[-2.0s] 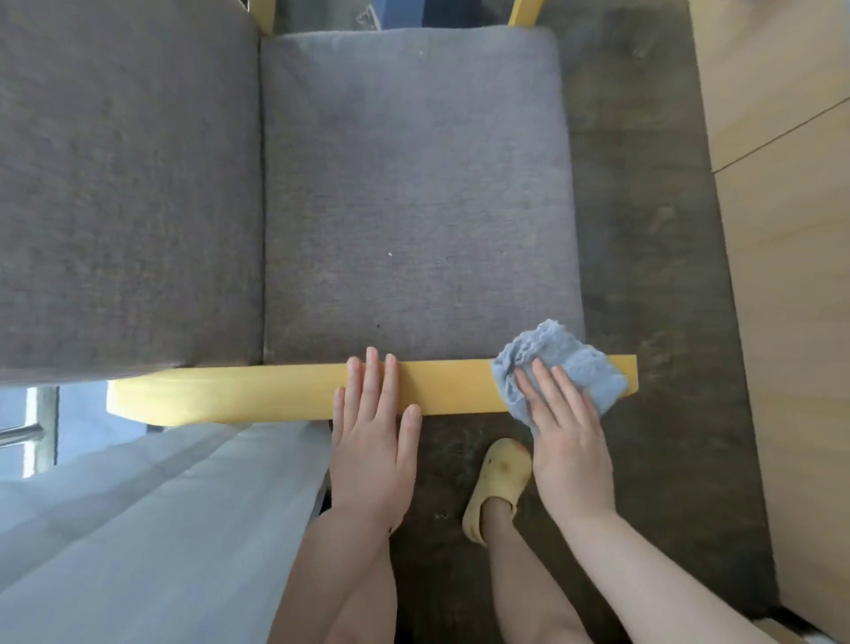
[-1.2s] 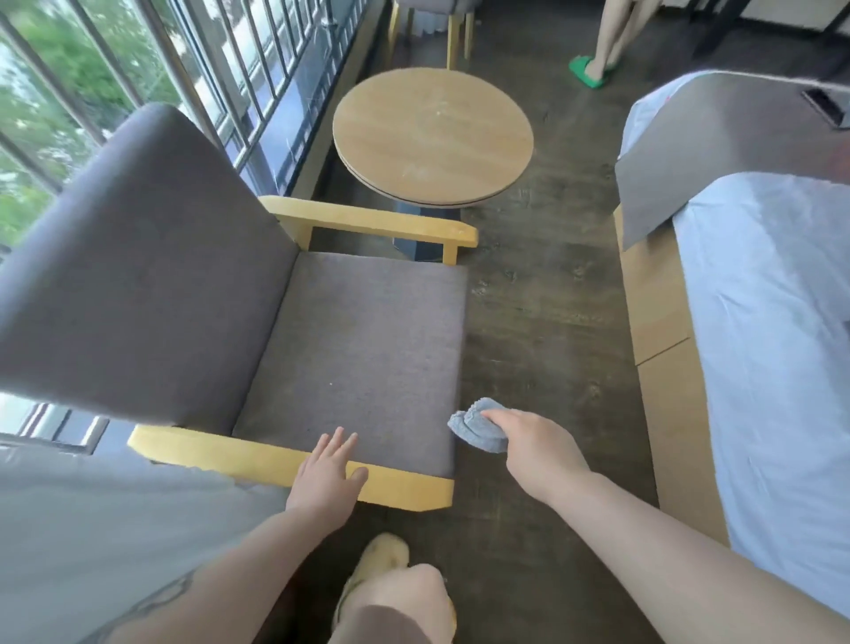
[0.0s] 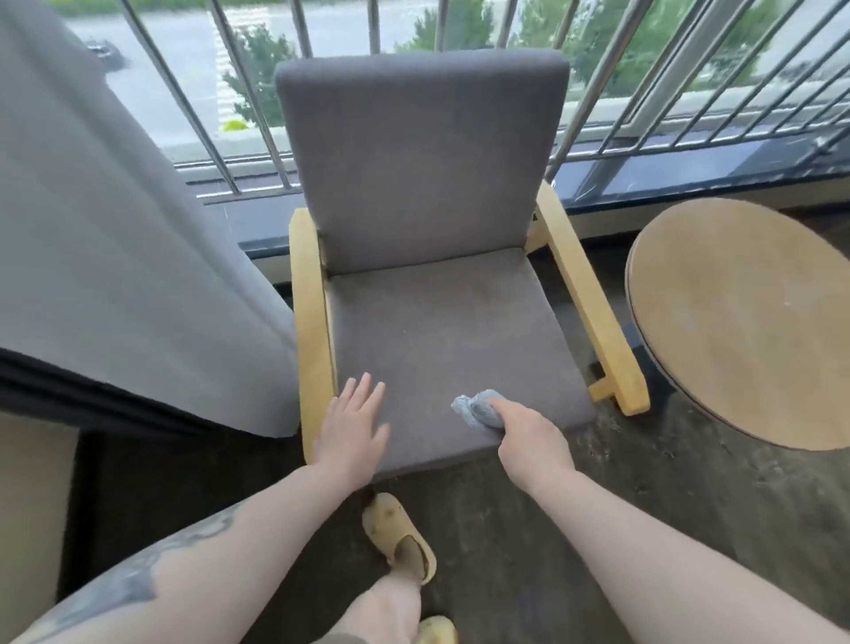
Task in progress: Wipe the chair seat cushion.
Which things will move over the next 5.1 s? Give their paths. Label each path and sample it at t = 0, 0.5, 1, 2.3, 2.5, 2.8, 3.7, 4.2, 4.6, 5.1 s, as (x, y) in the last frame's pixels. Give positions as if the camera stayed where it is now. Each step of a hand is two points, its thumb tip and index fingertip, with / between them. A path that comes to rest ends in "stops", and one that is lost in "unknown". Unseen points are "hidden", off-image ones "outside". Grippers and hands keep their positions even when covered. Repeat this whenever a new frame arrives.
light blue cloth: (479, 409) (435, 353) (423, 328) (355, 311) (370, 408) (367, 403) (428, 419) (455, 438) (453, 397) (486, 381)
left hand: (383, 411)/(379, 370) (340, 362)/(330, 332) (337, 370)/(320, 336) (329, 368)/(320, 336) (329, 368)/(319, 337) (328, 367)/(319, 337) (399, 401)/(384, 376) (423, 400)/(411, 377) (422, 366)/(409, 344) (464, 378)/(454, 354)
right hand: (517, 431)/(486, 396) (467, 364)/(437, 348) (431, 345)/(422, 312) (359, 316)/(343, 312) (379, 408)/(364, 406) (370, 410)/(360, 407) (435, 429)/(426, 421) (463, 439)/(450, 431) (462, 402)/(449, 397) (501, 384)/(486, 371)

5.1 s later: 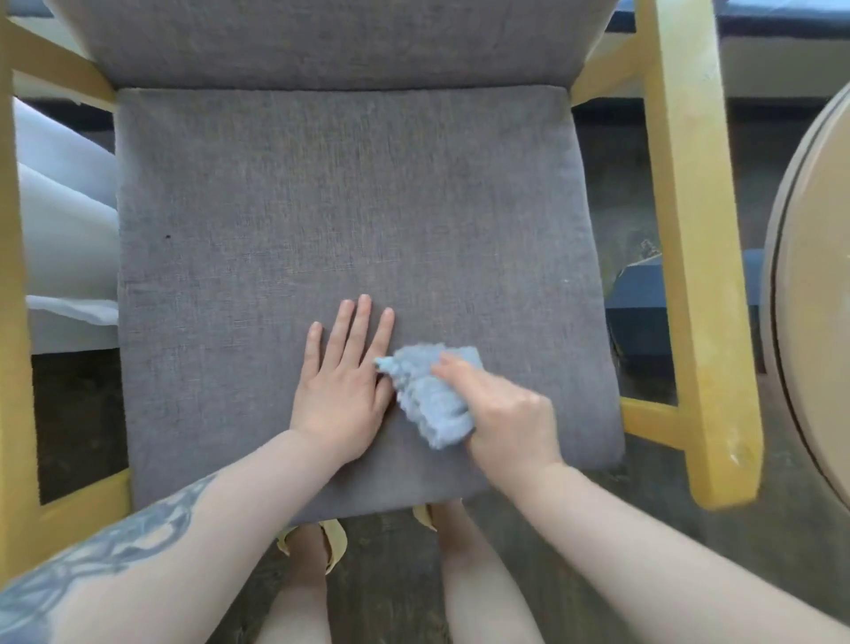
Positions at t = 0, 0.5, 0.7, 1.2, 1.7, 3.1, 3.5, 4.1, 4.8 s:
light blue cloth: (433, 390) (559, 260) (460, 393) (427, 453) (535, 396) (324, 169) (277, 63) (284, 465) (576, 372)
left hand: (392, 366)/(383, 310) (431, 351)/(427, 293) (415, 347)/(420, 297) (398, 401)/(392, 344) (401, 396)/(396, 339) (255, 300)/(211, 245) (236, 302)/(187, 242) (224, 372)/(206, 316) (343, 407)/(332, 342)
right hand: (463, 403)/(438, 367) (573, 298)/(570, 245) (471, 401)/(458, 375) (430, 472)/(430, 431) (550, 420)/(554, 379) (352, 185)/(343, 160) (318, 90)/(289, 53) (281, 464)/(268, 460) (573, 411)/(562, 370)

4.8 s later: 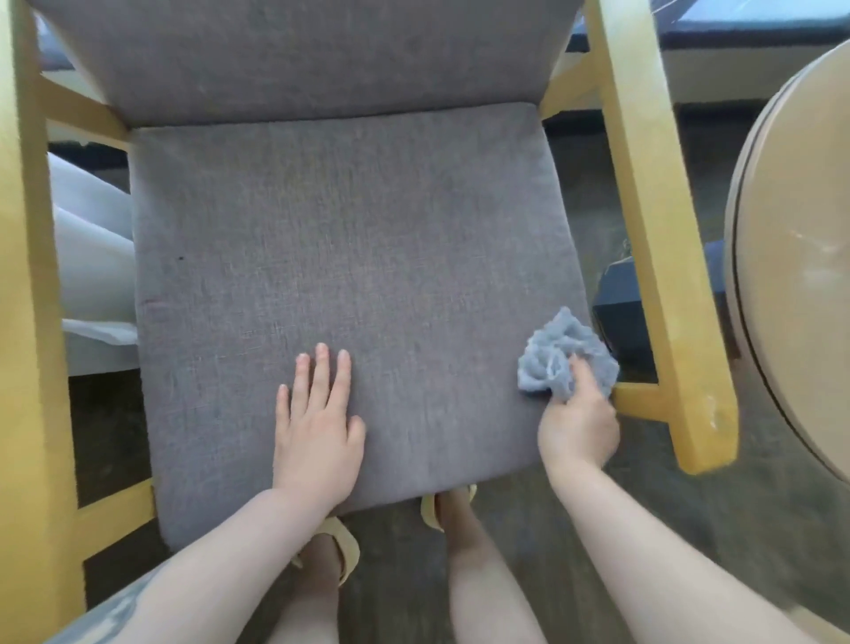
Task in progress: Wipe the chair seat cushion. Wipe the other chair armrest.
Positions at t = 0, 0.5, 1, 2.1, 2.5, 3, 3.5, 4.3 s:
light blue cloth: (566, 357) (740, 403) (754, 398) (710, 345) (695, 342) (697, 328) (718, 328) (711, 326)
left hand: (352, 404)/(338, 344) (650, 347)/(655, 287) (676, 356)/(695, 304) (649, 277)/(676, 239) (656, 230)/(674, 193) (651, 226)/(668, 194) (672, 217)/(689, 188) (633, 266)/(685, 239)
right hand: (566, 394)/(553, 357) (753, 452)/(769, 386) (772, 429)/(756, 380) (701, 377)/(721, 319) (669, 378)/(702, 316) (687, 360)/(702, 303) (721, 352)/(738, 299) (678, 345)/(733, 308)

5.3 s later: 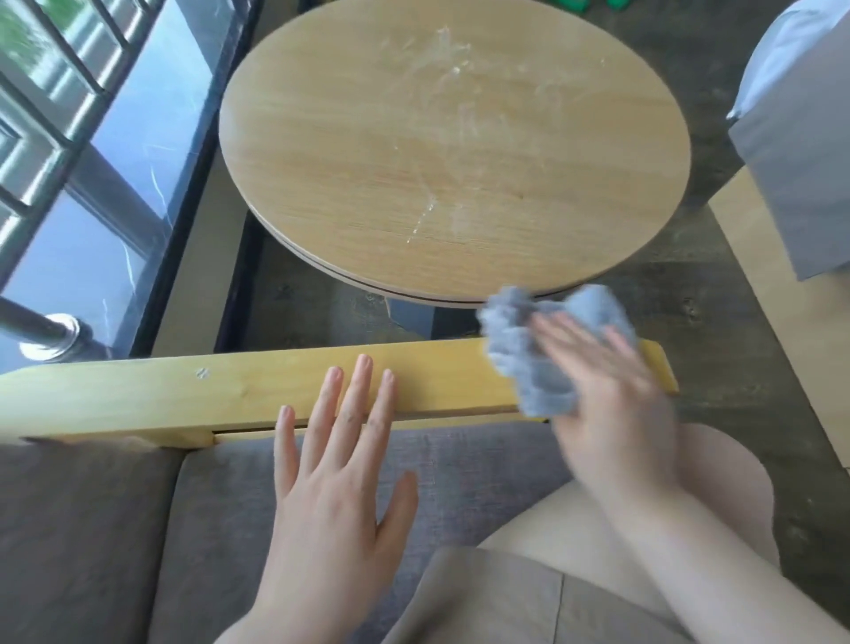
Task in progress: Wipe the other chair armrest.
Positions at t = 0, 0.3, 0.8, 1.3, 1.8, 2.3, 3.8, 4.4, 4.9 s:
light blue cloth: (551, 348) (403, 355) (373, 356) (344, 364) (322, 368) (233, 367) (399, 350) (312, 397) (387, 387)
left hand: (411, 473)/(391, 377) (377, 471)/(356, 373) (234, 479)/(197, 392) (164, 484)/(140, 402) (148, 487)/(100, 419) (94, 496)/outside (166, 455)/(162, 374) (201, 450)/(216, 384) (344, 443)/(344, 389)
right hand: (570, 402)/(538, 321) (437, 398)/(385, 332) (416, 402)/(351, 336) (385, 417)/(314, 344) (348, 441)/(278, 355) (276, 420)/(193, 371) (444, 392)/(390, 328) (345, 429)/(300, 387) (424, 445)/(379, 375)

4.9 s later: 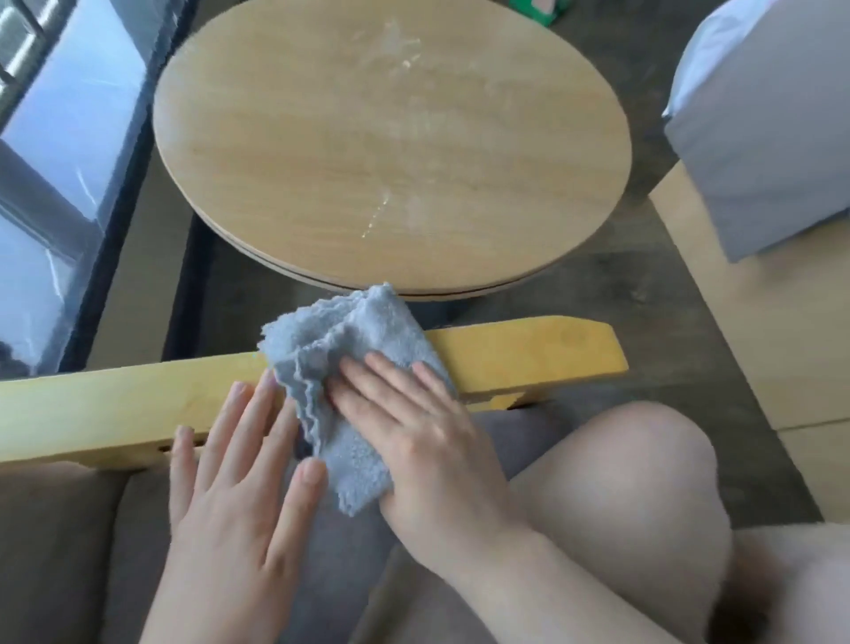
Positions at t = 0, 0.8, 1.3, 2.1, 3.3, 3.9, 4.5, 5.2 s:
light blue cloth: (353, 385) (400, 338) (461, 328) (421, 347) (450, 340) (453, 355) (199, 415) outside
left hand: (309, 445)/(308, 390) (380, 398)/(379, 368) (404, 395)/(388, 332) (403, 390)/(384, 339) (441, 424)/(405, 335) (296, 484)/(229, 392) (115, 486)/outside outside
right hand: (394, 442)/(344, 374) (436, 405)/(386, 351) (490, 371)/(448, 306) (465, 388)/(419, 332) (481, 410)/(439, 326) (480, 422)/(436, 340) (259, 475)/(178, 424) (6, 480)/outside

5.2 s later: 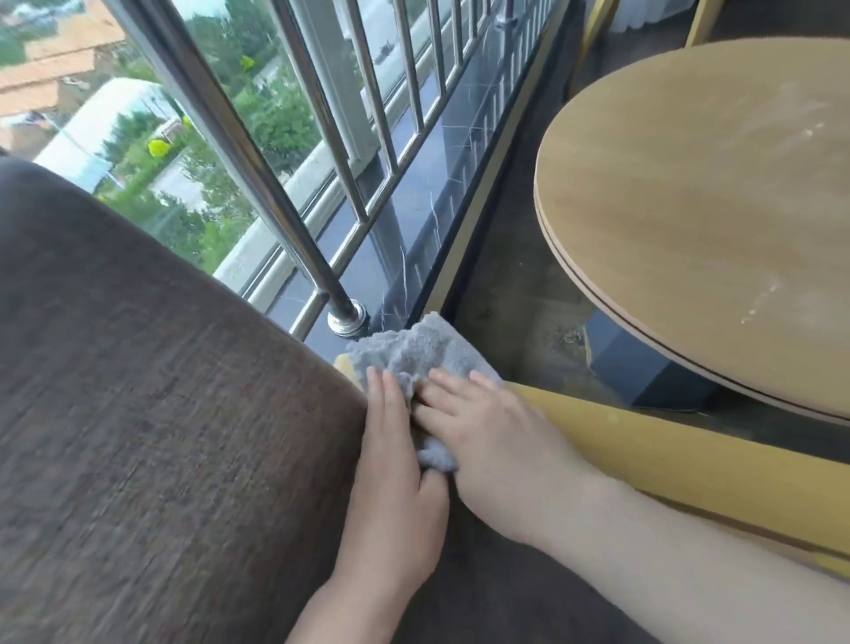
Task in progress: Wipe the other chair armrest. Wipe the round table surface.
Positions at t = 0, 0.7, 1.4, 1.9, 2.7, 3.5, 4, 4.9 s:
light blue cloth: (422, 378) (567, 427) outside outside outside outside outside outside
left hand: (416, 451)/(382, 361) (508, 431)/(467, 359) (742, 486)/(667, 401) (833, 523)/(802, 414) (845, 480)/(760, 384) (764, 462)/(661, 433) (791, 462)/(695, 467) outside
right hand: (434, 443)/(406, 411) (600, 500)/(565, 411) outside outside/(843, 465) outside outside outside outside

